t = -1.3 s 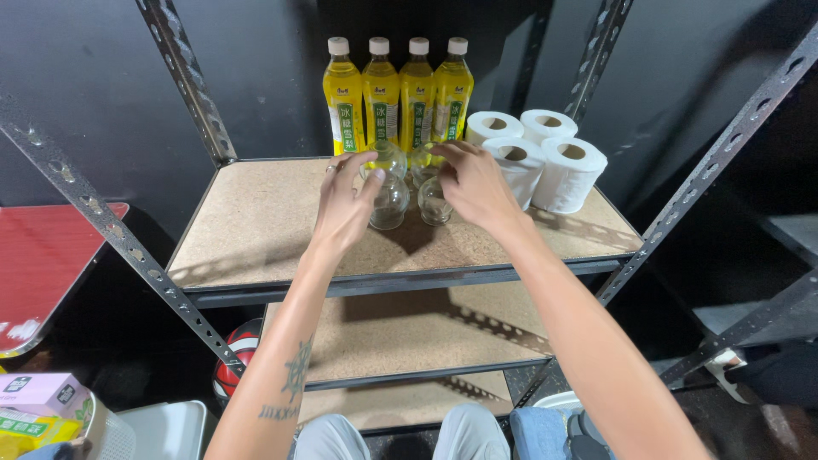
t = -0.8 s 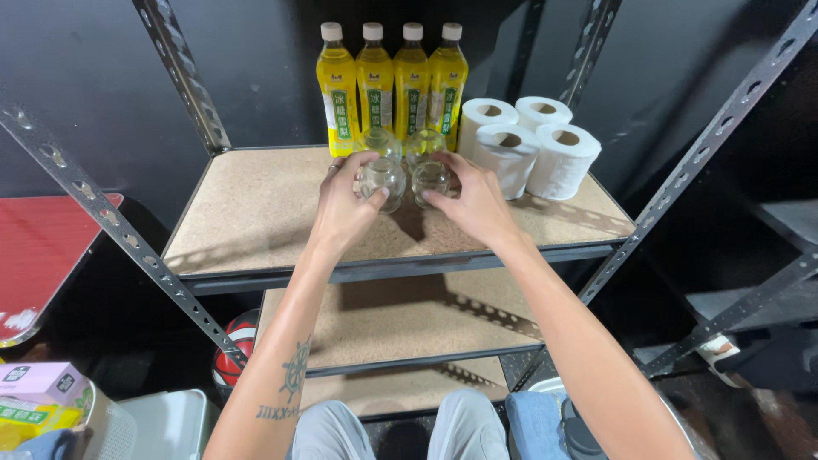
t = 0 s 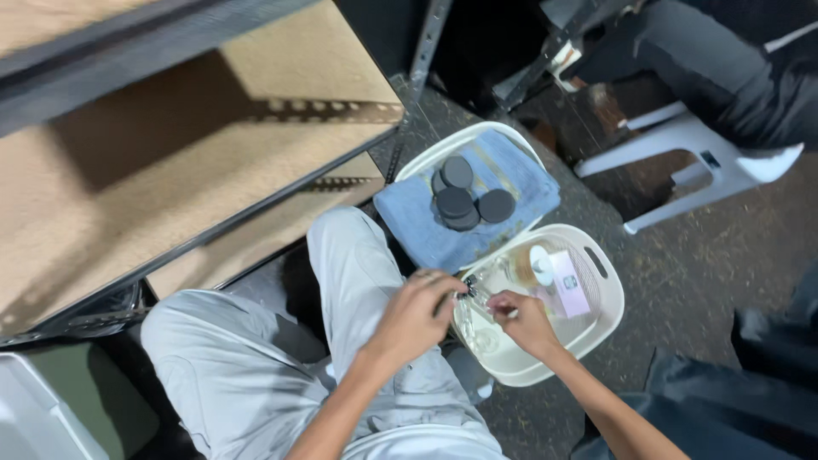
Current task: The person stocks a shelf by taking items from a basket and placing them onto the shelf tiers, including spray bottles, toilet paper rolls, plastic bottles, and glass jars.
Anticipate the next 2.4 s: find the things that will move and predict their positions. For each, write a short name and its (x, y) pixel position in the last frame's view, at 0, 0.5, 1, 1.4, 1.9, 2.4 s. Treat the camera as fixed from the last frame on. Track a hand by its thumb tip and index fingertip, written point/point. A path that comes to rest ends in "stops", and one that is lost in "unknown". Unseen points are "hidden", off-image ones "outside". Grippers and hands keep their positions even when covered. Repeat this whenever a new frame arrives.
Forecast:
small round clear glass jar: (482, 337) (483, 332) (483, 286) (262, 201) outside outside
left hand: (450, 297)/(467, 292) (471, 344)/(474, 343) (463, 310)/(480, 277) (263, 247)/(228, 196) outside outside
right hand: (496, 313)/(489, 305) (482, 349)/(484, 325) (489, 303)/(475, 259) (302, 239)/(334, 167) outside outside

